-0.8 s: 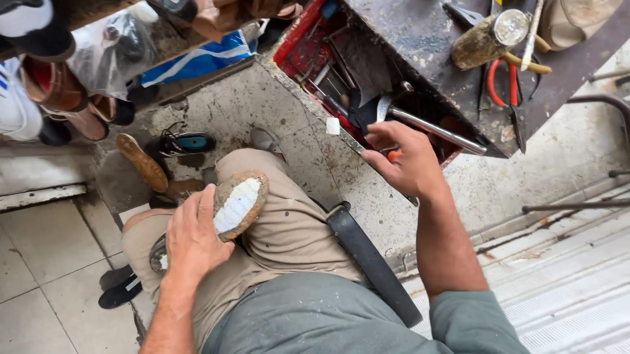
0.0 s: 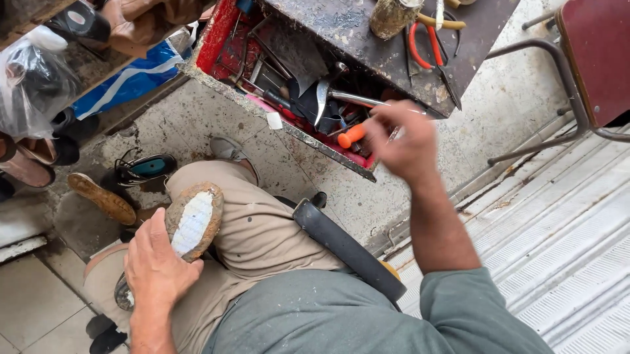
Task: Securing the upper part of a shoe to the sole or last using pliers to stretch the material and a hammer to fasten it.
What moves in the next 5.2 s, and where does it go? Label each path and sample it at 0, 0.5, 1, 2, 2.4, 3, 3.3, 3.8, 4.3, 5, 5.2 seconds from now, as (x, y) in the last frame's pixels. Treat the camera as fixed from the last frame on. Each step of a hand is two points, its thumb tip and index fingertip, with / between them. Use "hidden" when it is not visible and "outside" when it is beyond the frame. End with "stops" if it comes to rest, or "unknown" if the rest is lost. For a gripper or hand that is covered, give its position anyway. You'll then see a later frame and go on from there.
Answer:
shoe with worn brown and white sole: (175, 243) (178, 235) (177, 237) (177, 237) (184, 237) (184, 239) (183, 239) (183, 236) (186, 235) stops
steel hammer with metal handle: (359, 100) (359, 100) (359, 100) (359, 100) (341, 86) (337, 84) (350, 83) stops
left hand: (202, 263)/(158, 208) (198, 259)/(163, 200) (200, 257)/(160, 209) (200, 260)/(159, 208) (203, 259)/(165, 212) (201, 262)/(165, 214) (201, 264)/(164, 214) (200, 263)/(165, 215) (202, 262)/(167, 214) (202, 258)/(167, 210) (204, 252)/(175, 205)
right hand: (362, 124)/(370, 118) (370, 21)/outside unknown

